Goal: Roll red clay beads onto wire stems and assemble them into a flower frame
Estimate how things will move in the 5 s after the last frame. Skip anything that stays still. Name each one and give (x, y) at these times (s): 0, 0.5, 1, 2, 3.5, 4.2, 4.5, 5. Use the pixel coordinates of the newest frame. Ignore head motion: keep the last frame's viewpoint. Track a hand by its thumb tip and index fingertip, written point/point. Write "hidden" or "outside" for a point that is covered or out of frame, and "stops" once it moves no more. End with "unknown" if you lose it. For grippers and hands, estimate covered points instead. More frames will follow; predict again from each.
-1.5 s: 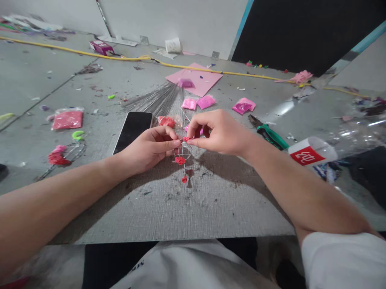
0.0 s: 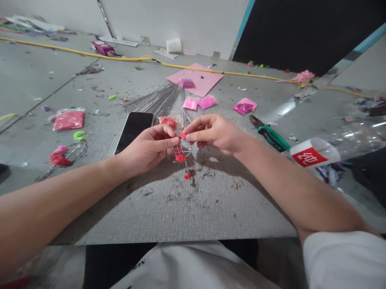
wire flower frame with red clay beads: (182, 153) (183, 154) (182, 155) (187, 149) (189, 148) (189, 150) (189, 151) (189, 154)
left hand: (182, 142)/(174, 139) (183, 143)/(175, 140) (185, 144)/(176, 139) (181, 140)/(181, 138) (179, 137)/(180, 137) (178, 140)/(177, 140) (179, 143)/(179, 144) (181, 146)/(181, 149)
right hand: (186, 139)/(184, 134) (184, 142)/(184, 137) (184, 143)/(187, 136) (182, 137)/(184, 137) (183, 134)/(184, 137) (180, 138)/(182, 141) (183, 142)/(182, 141) (183, 147)/(185, 142)

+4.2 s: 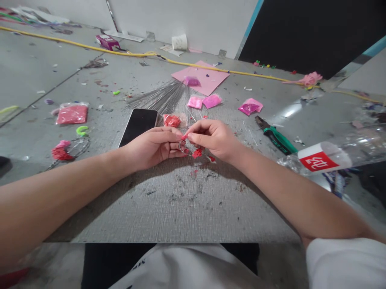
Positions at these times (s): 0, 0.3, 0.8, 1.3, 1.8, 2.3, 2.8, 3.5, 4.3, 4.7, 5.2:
wire flower frame with red clay beads: (194, 149) (194, 150) (194, 154) (194, 154) (193, 148) (187, 151) (184, 142) (186, 138) (186, 140) (187, 141) (191, 137)
left hand: (182, 138)/(181, 139) (184, 141)/(184, 143) (186, 145)/(186, 148) (184, 144)/(184, 148) (186, 142)/(184, 140) (183, 140)/(179, 139) (181, 134)/(180, 134) (183, 136)/(180, 131) (184, 138)/(180, 134) (187, 140)/(187, 140) (192, 136)/(175, 137)
right hand: (185, 137)/(187, 140) (189, 141)/(187, 140) (189, 147)/(191, 141) (186, 146)/(190, 141) (186, 134)/(191, 133) (180, 139)/(187, 136) (190, 136)/(186, 135) (188, 141)/(181, 134) (187, 143)/(180, 135) (204, 143)/(187, 138) unknown

